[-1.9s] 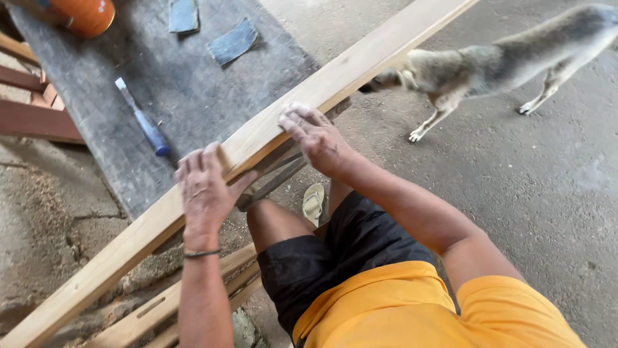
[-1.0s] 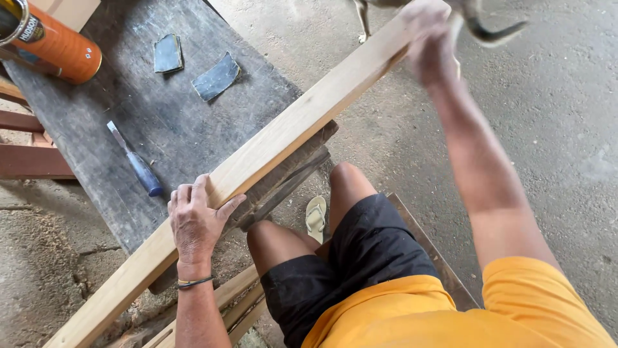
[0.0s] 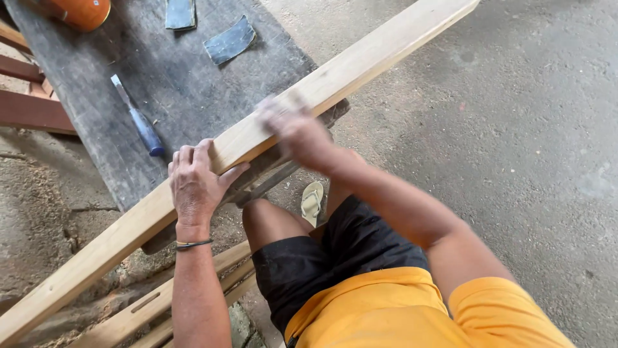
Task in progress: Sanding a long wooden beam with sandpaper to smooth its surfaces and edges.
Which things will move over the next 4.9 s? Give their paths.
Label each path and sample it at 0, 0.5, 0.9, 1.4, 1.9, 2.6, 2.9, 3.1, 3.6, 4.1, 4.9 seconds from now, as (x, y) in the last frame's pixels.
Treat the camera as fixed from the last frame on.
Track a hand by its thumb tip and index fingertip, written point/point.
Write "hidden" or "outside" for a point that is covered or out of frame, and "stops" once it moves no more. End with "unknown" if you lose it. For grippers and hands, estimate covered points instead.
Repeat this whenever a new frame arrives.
folded brown sandpaper piece: hidden hidden hidden hidden hidden (368, 126) (363, 141) (360, 147) (346, 151) (340, 156) (322, 179)
left hand: (248, 169)/(209, 142) (247, 163)/(208, 145) (249, 163)/(211, 148) (250, 165)/(212, 150) (249, 167)/(212, 148) (357, 122)/(355, 113) (349, 131)/(348, 124) (352, 137)/(347, 125) (350, 153)/(343, 150) (334, 162)/(332, 146) (315, 189)/(317, 180)
right hand: (279, 126)/(266, 116) (340, 80)/(330, 76) (456, 24)/outside (463, 26)/(466, 5) (433, 40)/(424, 37) (385, 110)/(380, 112) (377, 125)/(367, 131) (361, 143)/(361, 145) (344, 149)/(347, 151) (343, 151)/(346, 146) (319, 193)/(321, 187)

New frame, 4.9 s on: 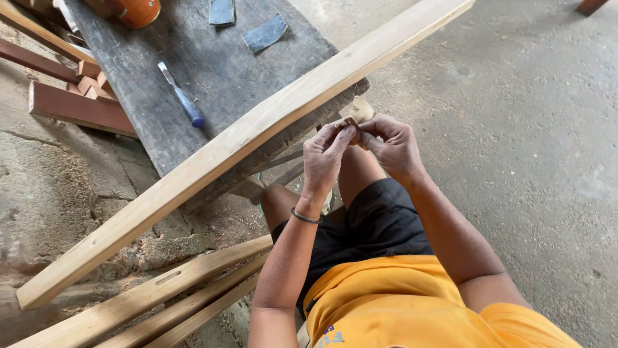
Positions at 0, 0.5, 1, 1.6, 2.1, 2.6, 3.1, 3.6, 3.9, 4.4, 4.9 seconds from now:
long pale wooden beam: (259, 123) (259, 123) (259, 123) (259, 123) (259, 123) (290, 100) (292, 100) (291, 100) (291, 100) (292, 99) (281, 110)
folded brown sandpaper piece: (355, 118) (357, 112) (353, 124) (366, 118) (372, 117) (367, 65) hidden hidden hidden hidden hidden
left hand: (349, 127)/(350, 121) (346, 110)/(347, 104) (346, 128)/(337, 108) (348, 120)/(346, 112) (352, 120)/(352, 119) (316, 102)/(288, 78) (317, 97)/(289, 75) (318, 95)/(290, 73) (317, 95)/(289, 73) (314, 99)/(288, 74) (297, 114)/(272, 80)
right hand: (352, 131)/(354, 126) (366, 115)/(366, 107) (367, 122)/(365, 113) (372, 117)/(366, 119) (386, 107)/(374, 107) (359, 74)/(371, 52) (433, 17)/outside outside (434, 21)/(446, 1) (365, 70)/(370, 44) (340, 94)/(330, 74)

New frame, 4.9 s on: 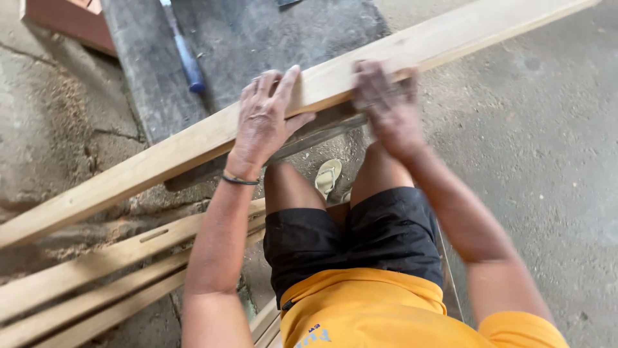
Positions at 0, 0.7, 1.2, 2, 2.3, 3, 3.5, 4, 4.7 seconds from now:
long pale wooden beam: (299, 95) (263, 111) (262, 110) (267, 105) (267, 106) (257, 113) (258, 109) (266, 106) (359, 71)
left hand: (314, 116)/(291, 69) (273, 135)/(236, 104) (271, 134)/(234, 103) (276, 132)/(237, 103) (275, 133)/(238, 104) (271, 139)/(234, 104) (273, 134)/(234, 105) (276, 134)/(236, 102) (350, 106)/(317, 68)
right hand: (374, 98)/(366, 73) (399, 92)/(378, 77) (386, 103)/(360, 74) outside (453, 41)/(435, 34) (283, 106)/(273, 93) (378, 55)/(365, 54) outside (437, 36)/(420, 38)

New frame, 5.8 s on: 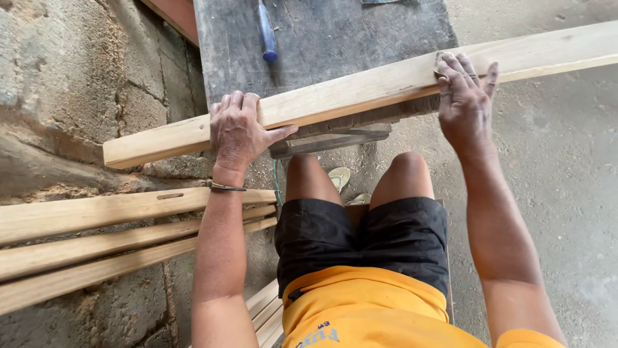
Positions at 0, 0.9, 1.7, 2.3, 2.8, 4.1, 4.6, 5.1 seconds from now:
long pale wooden beam: (449, 68) (432, 74) (437, 69) (443, 66) (443, 66) (430, 63) (434, 66) (444, 67)
folded brown sandpaper piece: (444, 64) (310, 99) hidden hidden hidden hidden hidden (336, 86)
right hand: (431, 83)/(428, 70) (308, 122)/(301, 105) (354, 96)/(341, 85) (387, 80)/(378, 66) (352, 118)/(333, 94) (408, 77)/(391, 71) (340, 105)/(331, 90) (332, 107)/(330, 88)

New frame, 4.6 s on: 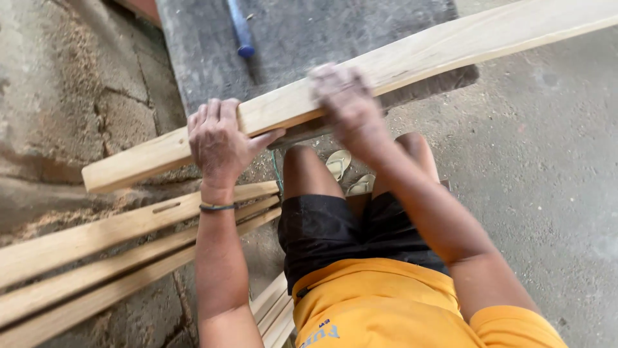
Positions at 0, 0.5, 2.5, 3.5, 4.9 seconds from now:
long pale wooden beam: (430, 51) (441, 48) (375, 81) (353, 87) (323, 98)
folded brown sandpaper piece: hidden (321, 83) hidden (607, 8) hidden
left hand: (283, 132)/(239, 110) (287, 135)/(240, 107) (357, 118)/(318, 81) (357, 116)/(320, 85) (328, 130)/(304, 86)
right hand: (328, 103)/(317, 87) (320, 106)/(315, 87) (517, 49)/(511, 38) (611, 22)/(597, 15) (355, 101)/(338, 74)

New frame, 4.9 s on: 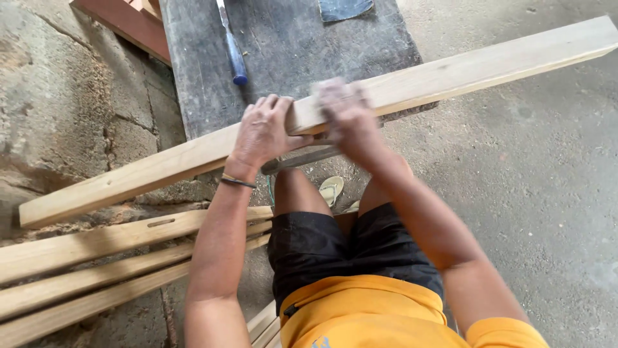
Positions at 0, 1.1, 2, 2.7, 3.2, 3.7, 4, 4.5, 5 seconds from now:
long pale wooden beam: (307, 114) (321, 104) stops
left hand: (311, 142)/(291, 104) (323, 123)/(300, 90) (333, 122)/(295, 109) stops
right hand: (335, 116)/(319, 94) (388, 106)/(381, 77) (472, 83)/(462, 73) (435, 99)/(425, 79) (512, 67)/(501, 57) (574, 52)/(557, 55) (612, 27)/(601, 34) (600, 35)/(578, 36) (603, 47)/(590, 49)

